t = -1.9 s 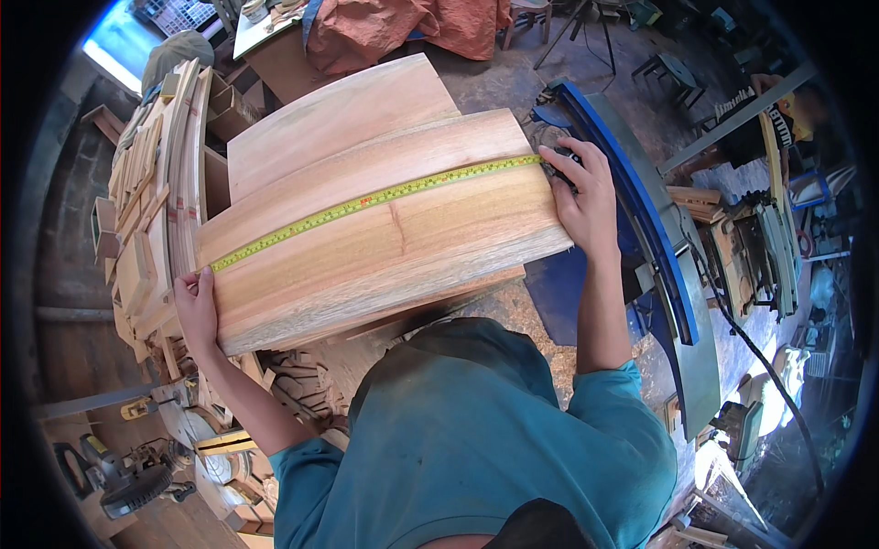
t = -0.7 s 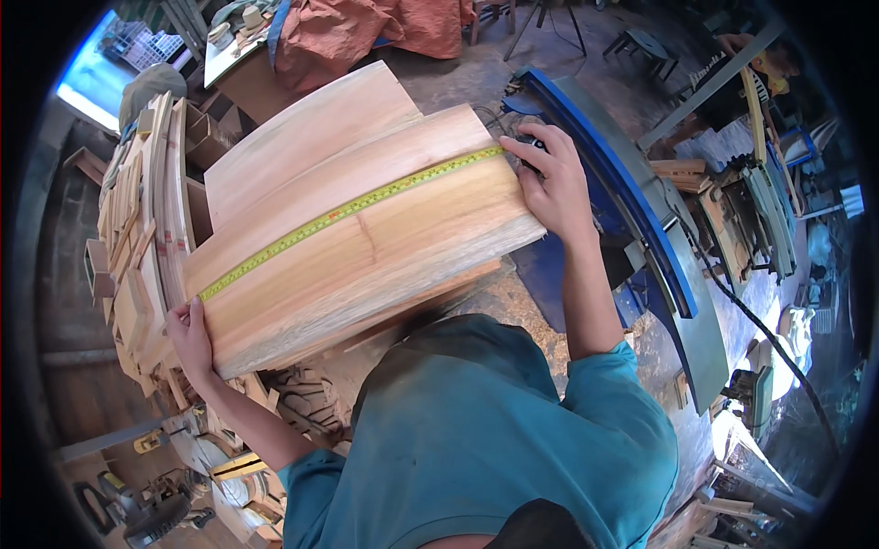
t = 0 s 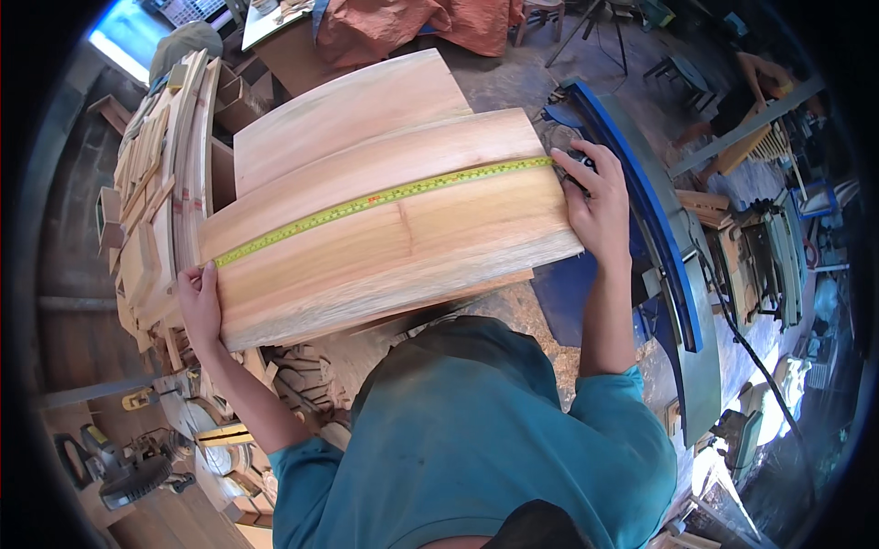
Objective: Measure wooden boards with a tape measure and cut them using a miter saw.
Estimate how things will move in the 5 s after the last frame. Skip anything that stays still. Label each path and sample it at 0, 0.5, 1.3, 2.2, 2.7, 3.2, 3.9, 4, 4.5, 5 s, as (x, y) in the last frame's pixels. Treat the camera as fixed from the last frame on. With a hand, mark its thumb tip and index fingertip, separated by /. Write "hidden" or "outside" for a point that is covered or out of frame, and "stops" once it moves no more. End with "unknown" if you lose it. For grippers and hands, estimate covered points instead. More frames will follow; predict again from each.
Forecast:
black and blue tape measure: (577, 165) (615, 177) (629, 235) (352, 138) (566, 132) (565, 185) (419, 433) (424, 440) (547, 341) (540, 198)
pale wooden board with rough edge: (389, 231) (339, 241) (319, 253) (134, 400) (109, 306) (137, 271) stops
left hand: (208, 263)/(205, 271) (203, 253)/(188, 251) (184, 335)/(192, 314) (205, 468)/(191, 446) (130, 304)/(129, 301) (151, 256)/(179, 231) (411, 423)/(406, 414) (419, 433)/(413, 426) (238, 358)/(242, 360) (231, 243)/(235, 248)
right hand: (576, 180)/(559, 150) (608, 174)/(614, 129) (640, 211)/(584, 179) (321, 94)/(288, 111) (569, 96)/(527, 86) (577, 156)/(545, 138) (418, 442)/(385, 428) (424, 453)/(393, 439) (566, 314)/(532, 286) (555, 191)/(531, 167)

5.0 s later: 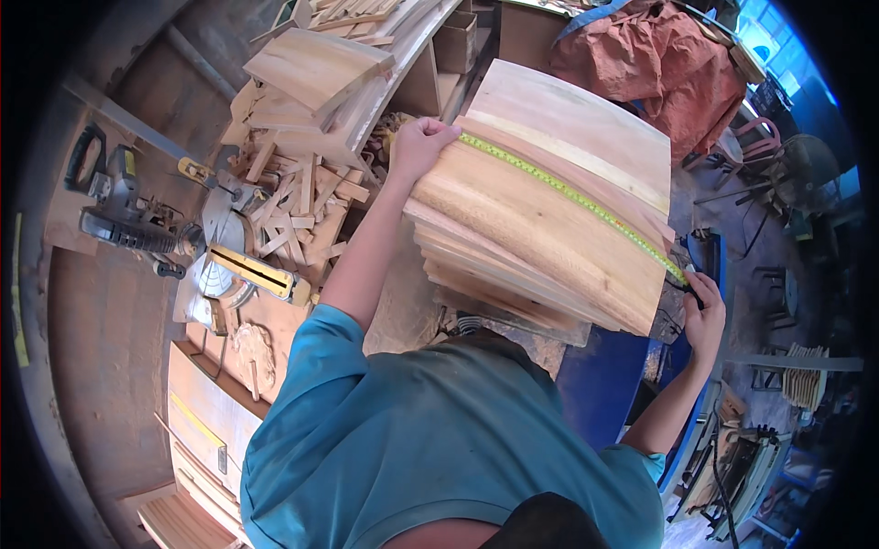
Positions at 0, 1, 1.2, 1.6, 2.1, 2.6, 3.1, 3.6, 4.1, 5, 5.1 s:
black and blue tape measure: (695, 292) (696, 272) (695, 270) (680, 238) (643, 200) (652, 232) (463, 339) (300, 417) (320, 382) (273, 348) (270, 348)
wooden board with reddish grain: (547, 226) (547, 226) (547, 226) (547, 226) (547, 225) (546, 225) (325, 310) (235, 407) (193, 347) (215, 309) (216, 309)
left hand: (457, 125)/(448, 132) (455, 131)/(450, 128) (451, 131)/(447, 128) (418, 161)/(429, 155) (498, 265)/(511, 271) (512, 258)/(514, 262) (299, 400)/(305, 361) (203, 422)/(196, 400) (193, 357)/(183, 345) (232, 329)/(218, 300) (233, 329)/(220, 299)
right hand: (693, 297)/(691, 271) (690, 279)/(689, 258) (688, 276)/(688, 256) (680, 244)/(676, 217) (639, 203)/(621, 183) (631, 219)/(621, 223) (436, 345)/(417, 291) (284, 414)/(279, 408) (306, 381)/(304, 377) (269, 354)/(269, 354) (265, 353)/(265, 354)

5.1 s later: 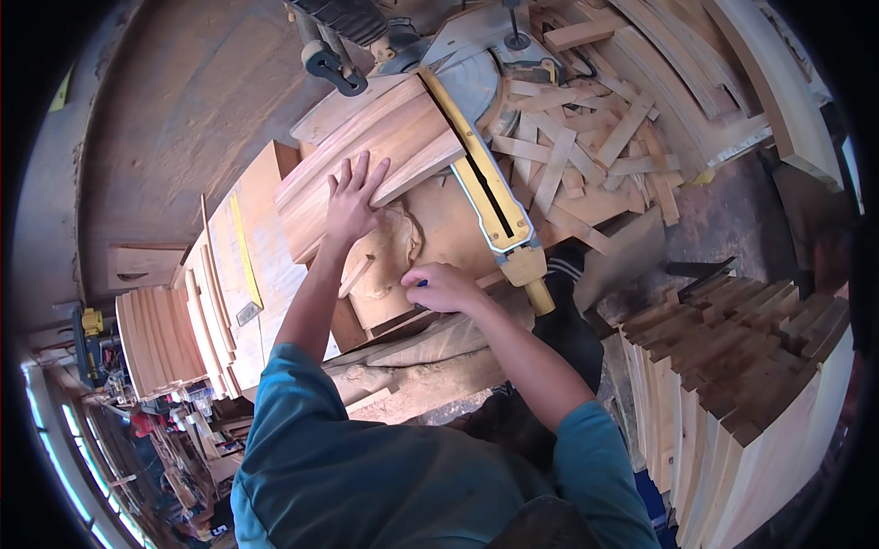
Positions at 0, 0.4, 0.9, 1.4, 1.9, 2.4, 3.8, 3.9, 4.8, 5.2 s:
black and blue tape measure: (420, 284) (412, 281) (437, 216) (436, 216) (436, 219) (434, 218) (439, 217) (437, 216) (436, 209) (437, 208)
left hand: (376, 204)/(388, 156) (378, 202)/(390, 154) (375, 203)/(386, 157) (379, 203)/(386, 157) (397, 194)/(368, 146) (318, 248)/(280, 242) (323, 245)/(291, 237) stops
right hand: (411, 290)/(406, 280) (402, 283)/(399, 275) (433, 198)/(454, 163) (433, 195)/(455, 163) (434, 197)/(458, 161) (435, 199)/(459, 159) (437, 200)/(462, 160) (437, 199)/(462, 159) (437, 188)/(477, 153) (438, 188)/(477, 154)

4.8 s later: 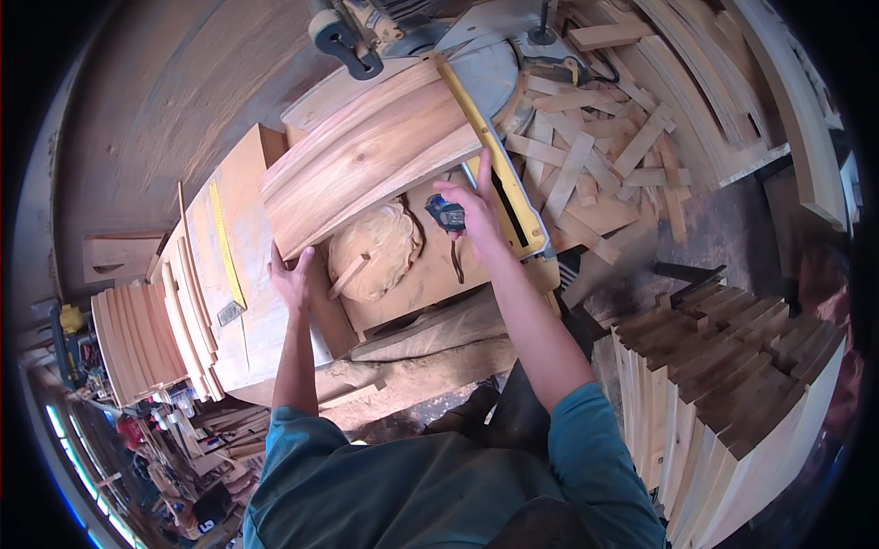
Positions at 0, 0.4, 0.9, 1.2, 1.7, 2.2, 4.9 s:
black and blue tape measure: (446, 213) (447, 212) (445, 213) (444, 216) (446, 241) stops
wooden board with reddish grain: (371, 154) (370, 154) (368, 153) (365, 156) (369, 155) (357, 162) (251, 317)
left hand: (310, 245)/(280, 233) (307, 245)/(280, 231) (306, 247)/(277, 235) (309, 243)/(272, 232) (310, 242)/(273, 237) (405, 193)/(377, 143) unknown
right hand: (449, 190)/(490, 152) (450, 190)/(489, 153) (449, 193)/(485, 153) (446, 200)/(488, 160) (437, 244)/(441, 218) (471, 207)/(464, 197) unknown

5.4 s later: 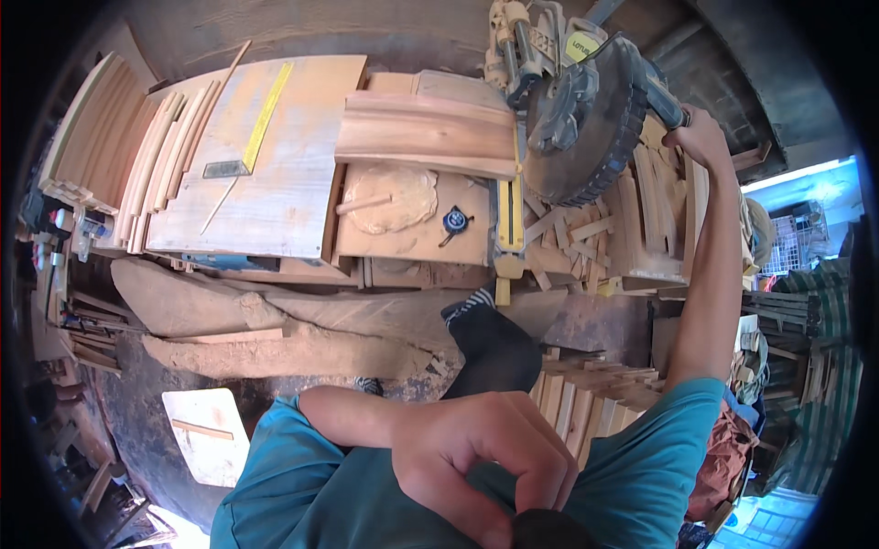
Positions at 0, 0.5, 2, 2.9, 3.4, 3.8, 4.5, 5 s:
miter saw: (584, 121) (586, 195) (580, 197) (575, 171) (586, 167) (586, 165) (593, 176) (596, 172)
left hand: outside/(514, 530) (412, 541)/(584, 530) (446, 160)/(448, 115) (344, 391)/(358, 397) (45, 370)/(46, 390) (177, 355)/(167, 347) (315, 385)/(315, 381) (307, 382)/(304, 379)
right hand: (676, 134)/(679, 113) (668, 239)/(672, 209) (638, 258)/(652, 237) (685, 196)/(694, 141) (688, 168)/(686, 124) (687, 169)/(684, 130) (698, 174)/(692, 141) (698, 175)/(692, 149)

